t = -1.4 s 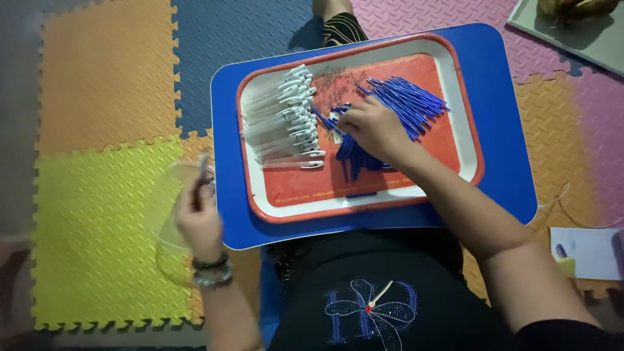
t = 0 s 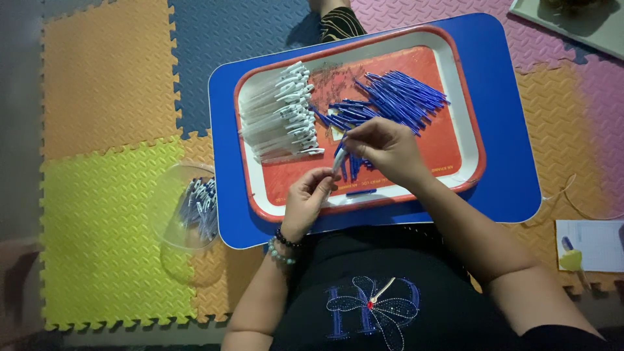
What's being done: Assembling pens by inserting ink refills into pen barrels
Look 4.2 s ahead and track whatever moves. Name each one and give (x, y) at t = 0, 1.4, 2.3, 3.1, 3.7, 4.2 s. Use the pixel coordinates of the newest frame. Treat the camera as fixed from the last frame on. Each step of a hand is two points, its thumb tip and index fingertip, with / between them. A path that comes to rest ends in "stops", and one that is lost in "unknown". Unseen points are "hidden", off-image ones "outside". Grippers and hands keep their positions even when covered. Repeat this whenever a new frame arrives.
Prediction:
short blue pen tube: hidden hidden hidden (374, 138) (352, 133) (348, 138)
right hand: (346, 146)/(348, 134) (402, 125)/(401, 121) (387, 120)/(386, 116) (374, 150)/(371, 134) (351, 135)/(358, 117) (351, 135)/(351, 126)

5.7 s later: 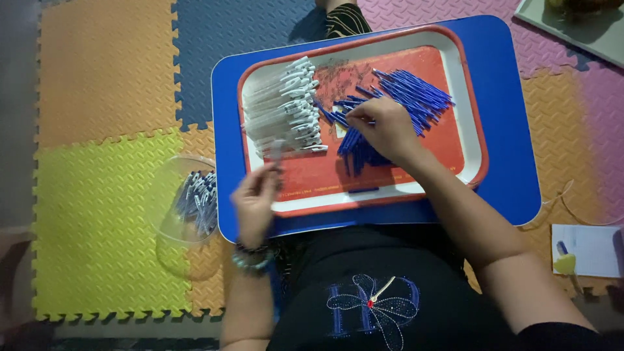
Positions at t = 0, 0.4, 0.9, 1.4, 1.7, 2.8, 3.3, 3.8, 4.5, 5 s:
clear pen barrel with white clip: (300, 150) (300, 150) (299, 151) (329, 153) (339, 158) (331, 153) (339, 157) (345, 160) (342, 156) (346, 161)
thin blue ink refill: hidden hidden hidden hidden hidden hidden (342, 131) (344, 142) (376, 127) (389, 117)
left hand: (274, 174)/(275, 164) (180, 202)/(177, 197) (286, 165)/(295, 152) (328, 169)/(328, 153) (338, 174)/(338, 159) (333, 172)/(331, 156) (339, 174)/(336, 160) (344, 177)/(344, 162) (339, 176)/(338, 161) (344, 177)/(341, 163)
right hand: (346, 122)/(348, 118) (330, 130)/(339, 130) (352, 137)/(348, 126) (352, 134)/(349, 120) (349, 137)/(351, 124) (418, 112)/(421, 107) (358, 135)/(356, 128) (355, 142)/(354, 137) (393, 121)/(393, 121) (382, 117)/(387, 104)

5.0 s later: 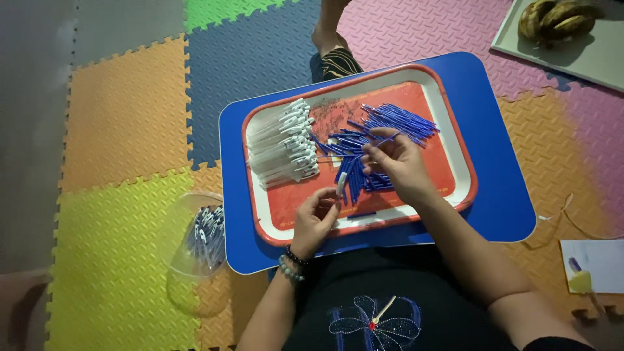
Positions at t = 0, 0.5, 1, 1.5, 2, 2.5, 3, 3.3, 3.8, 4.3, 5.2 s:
thin blue ink refill: (375, 146) (356, 148) (345, 161) (346, 159) hidden hidden hidden hidden hidden hidden hidden
right hand: (369, 147)/(373, 135) (352, 152)/(354, 146) (340, 164)/(343, 156) (340, 171)/(342, 160) (344, 168)/(355, 129) (357, 171)/(358, 161) (357, 172)/(356, 163) (362, 159)/(357, 151) (352, 167)/(344, 161) (349, 167)/(343, 155) (356, 166)/(365, 141)

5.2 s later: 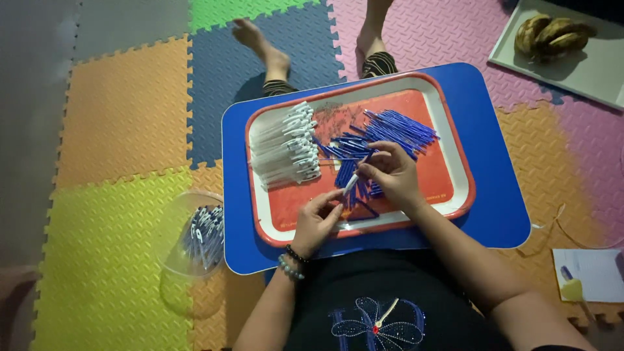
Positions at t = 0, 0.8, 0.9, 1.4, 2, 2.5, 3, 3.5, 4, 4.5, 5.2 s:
clear pen barrel with white clip: (349, 187) (350, 187) (350, 186) (347, 189) (346, 195) (344, 199) (282, 184) hidden hidden hidden hidden
clear pen barrel with white clip: hidden hidden hidden hidden hidden hidden hidden hidden (296, 181) (324, 183) (314, 185)
short blue pen tube: (365, 163) (363, 165) (364, 164) (361, 167) (358, 175) hidden hidden hidden hidden hidden hidden
left hand: (342, 207)/(344, 191) (346, 207)/(348, 191) (345, 206)/(348, 190) (341, 207)/(341, 193) (339, 213)/(336, 200) (339, 217)/(337, 205) (281, 203)/(281, 193) (214, 202)/(211, 197) (286, 179)/(285, 168) (322, 197)/(320, 185) (318, 201)/(312, 186)
right hand: (359, 167)/(369, 143) (358, 172)/(366, 150) (358, 169)/(365, 150) (364, 158)/(363, 155) (361, 169)/(357, 171) (356, 180)/(353, 181) (362, 159)/(356, 150) (330, 163)/(335, 165) (341, 155)/(342, 150) (344, 159)/(348, 150) (339, 154)/(342, 155)

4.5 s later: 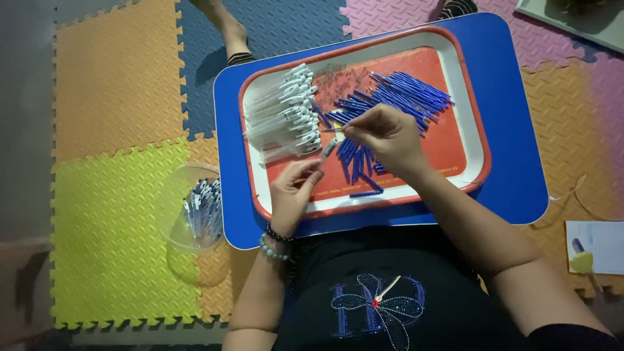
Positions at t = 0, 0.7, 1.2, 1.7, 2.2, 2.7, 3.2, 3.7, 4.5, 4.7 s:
clear pen barrel with white clip: (325, 156) (314, 159) (318, 157) (325, 160) (319, 158) (323, 157) (330, 161) (309, 159) (321, 161) (325, 162)
right hand: (346, 130)/(351, 120) (341, 124)/(344, 125) (341, 113)/(341, 108) (347, 108)/(348, 104) (349, 127)/(350, 121) (356, 131)/(356, 127) (352, 123)/(347, 129) (347, 164)/(352, 169) (344, 139)/(344, 134) (339, 141)/(341, 137)

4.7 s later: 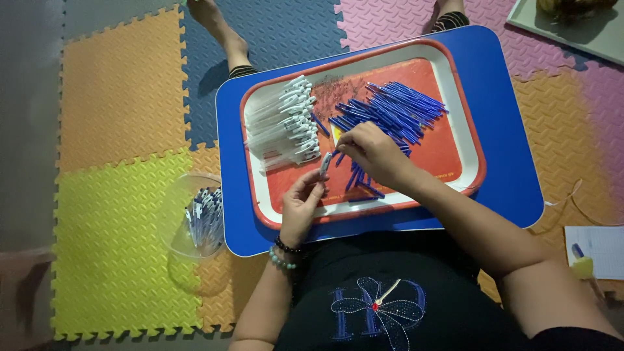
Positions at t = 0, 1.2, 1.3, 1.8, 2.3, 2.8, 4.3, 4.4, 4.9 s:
clear pen barrel with white clip: (324, 169) (331, 167) (331, 167) (331, 169) (325, 166) (186, 191) hidden hidden hidden
left hand: (322, 184)/(320, 170) (328, 184)/(327, 170) (327, 185)/(327, 171) (329, 186)/(328, 173) (320, 182)/(319, 170) (190, 195)/(173, 187) (340, 187)/(341, 171) stops
right hand: (337, 148)/(339, 145) (339, 146)/(338, 142) (340, 147)/(340, 145) (340, 154)/(341, 156) (365, 128)/(362, 123) (376, 154)/(380, 145) (346, 153)/(346, 140) (348, 152)/(348, 138) (347, 155)/(350, 150)

